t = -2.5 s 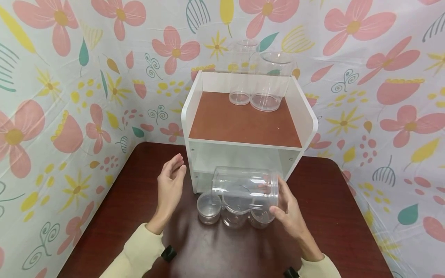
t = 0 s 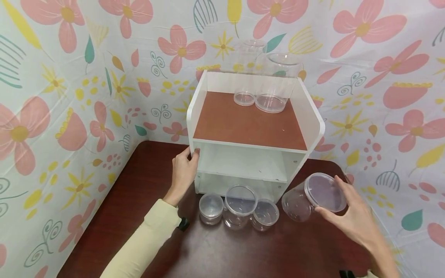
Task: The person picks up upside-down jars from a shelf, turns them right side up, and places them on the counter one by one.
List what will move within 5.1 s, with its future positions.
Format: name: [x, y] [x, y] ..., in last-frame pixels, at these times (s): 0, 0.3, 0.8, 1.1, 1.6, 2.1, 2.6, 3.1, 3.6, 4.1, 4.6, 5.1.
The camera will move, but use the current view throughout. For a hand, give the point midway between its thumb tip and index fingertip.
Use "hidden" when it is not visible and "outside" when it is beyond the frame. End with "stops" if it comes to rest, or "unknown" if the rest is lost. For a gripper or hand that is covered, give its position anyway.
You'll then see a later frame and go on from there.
large clear plastic jar with lid: [311, 198] [305, 205] [300, 209] [297, 211] [295, 213] stops
right hand: [333, 192] [326, 196] [317, 201] [313, 203] [310, 205] [309, 205] [318, 195] [335, 170] [343, 138] [323, 109] [305, 90] [297, 77]

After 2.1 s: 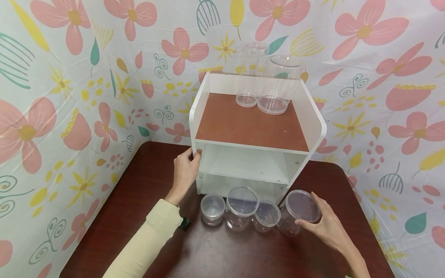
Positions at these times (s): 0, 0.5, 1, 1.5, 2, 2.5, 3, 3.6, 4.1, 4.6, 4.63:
right hand: [311, 206] [320, 197] [337, 171] [345, 139] [324, 110] [306, 91] [299, 78] [293, 68] stops

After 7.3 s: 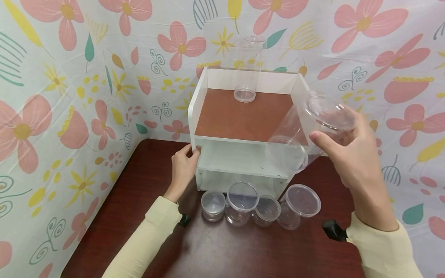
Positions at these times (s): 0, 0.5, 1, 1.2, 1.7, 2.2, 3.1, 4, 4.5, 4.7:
large clear plastic jar with lid: [307, 136] [310, 150] [304, 161] [304, 163] [294, 168] [281, 172] [267, 176] [258, 180] [253, 180] [250, 181]
left hand: [208, 147] [207, 148] [208, 148] [207, 147] [207, 147] [208, 147] [202, 148] [221, 178] [230, 188] [232, 191]
right hand: [329, 119] [329, 139] [327, 151] [326, 154] [318, 158] [306, 163] [292, 167] [284, 171] [280, 171] [276, 171]

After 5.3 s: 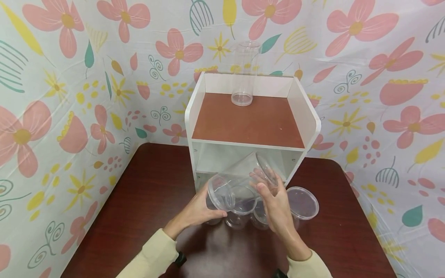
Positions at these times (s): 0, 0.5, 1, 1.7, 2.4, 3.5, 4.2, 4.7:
large clear plastic jar with lid: [242, 183] [236, 182] [225, 179] [209, 182] [189, 179] [173, 184] [182, 195] [186, 198]
left hand: [231, 194] [225, 192] [211, 186] [192, 181] [175, 174] [170, 175] [182, 186] [188, 189]
right hand: [268, 174] [270, 175] [298, 165] [303, 156] stops

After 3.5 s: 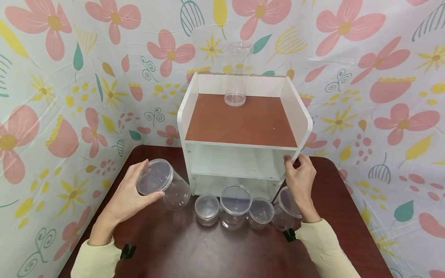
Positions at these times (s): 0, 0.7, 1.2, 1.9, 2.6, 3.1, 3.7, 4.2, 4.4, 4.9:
large clear plastic jar with lid: [165, 185] [176, 197] [180, 199] [182, 200] [182, 200] [182, 201] [187, 200] stops
left hand: [163, 177] [176, 187] [182, 191] [186, 193] [186, 193] [187, 192] [180, 170] [200, 142] [210, 126] [224, 97]

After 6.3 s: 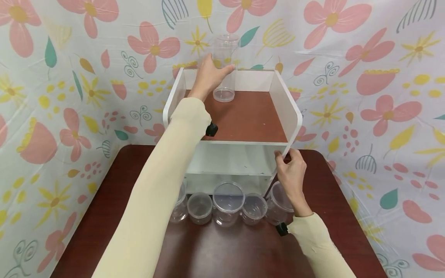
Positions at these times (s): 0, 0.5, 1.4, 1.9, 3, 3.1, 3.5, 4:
tall narrow clear plastic jar: [225, 68] [225, 68] [224, 76] [225, 78] [203, 98] [201, 99] [196, 111] [186, 123]
left hand: [230, 57] [232, 56] [231, 63] [232, 66] [209, 85] [207, 88] [199, 100] [190, 116]

